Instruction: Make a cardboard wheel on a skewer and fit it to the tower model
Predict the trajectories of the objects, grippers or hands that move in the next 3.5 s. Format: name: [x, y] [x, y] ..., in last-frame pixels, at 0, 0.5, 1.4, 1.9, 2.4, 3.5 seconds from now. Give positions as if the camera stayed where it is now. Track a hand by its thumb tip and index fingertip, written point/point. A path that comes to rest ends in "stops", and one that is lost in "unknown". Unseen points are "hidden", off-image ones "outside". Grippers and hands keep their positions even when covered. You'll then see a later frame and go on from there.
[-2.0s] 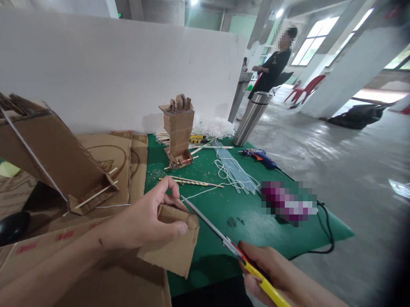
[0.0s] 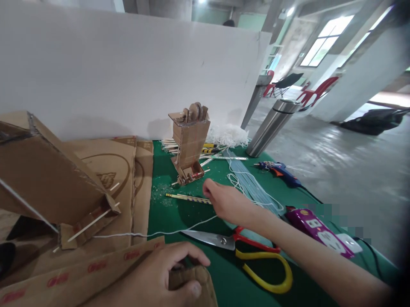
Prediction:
cardboard strip with red print: [192, 280] [193, 283] [194, 289] outside outside [192, 304]
right hand: [212, 196]/[206, 196] [208, 125]/[205, 125] [219, 222]/[223, 232] [205, 276]/[216, 277] [210, 256]/[216, 272] unknown

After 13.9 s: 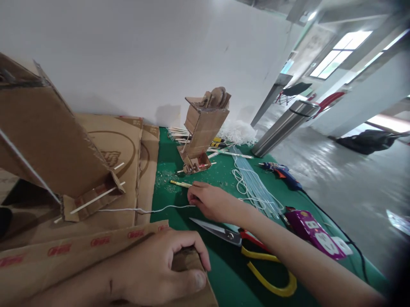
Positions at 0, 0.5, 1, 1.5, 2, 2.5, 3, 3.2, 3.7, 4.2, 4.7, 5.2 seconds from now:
yellow patterned pencil: [183, 184] [190, 196] [197, 203] stops
thin wooden skewer: [206, 194] [196, 196] [212, 207] stops
right hand: [196, 201]/[192, 204] [207, 193]/[203, 197] [200, 184]/[196, 184] [197, 183]/[193, 186] [205, 189]/[197, 185] [199, 181]/[197, 183] [201, 188]/[192, 182] [202, 190]/[193, 184] [200, 183]/[197, 184] [202, 191]/[193, 187] [203, 182]/[199, 184] [198, 183]/[196, 186]

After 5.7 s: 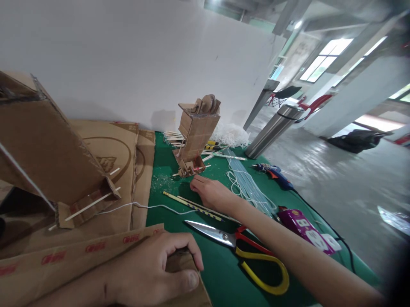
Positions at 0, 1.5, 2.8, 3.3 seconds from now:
right hand: [198, 190]/[193, 193] [205, 193]/[200, 197] [217, 177]/[223, 179] [221, 177]/[225, 176]

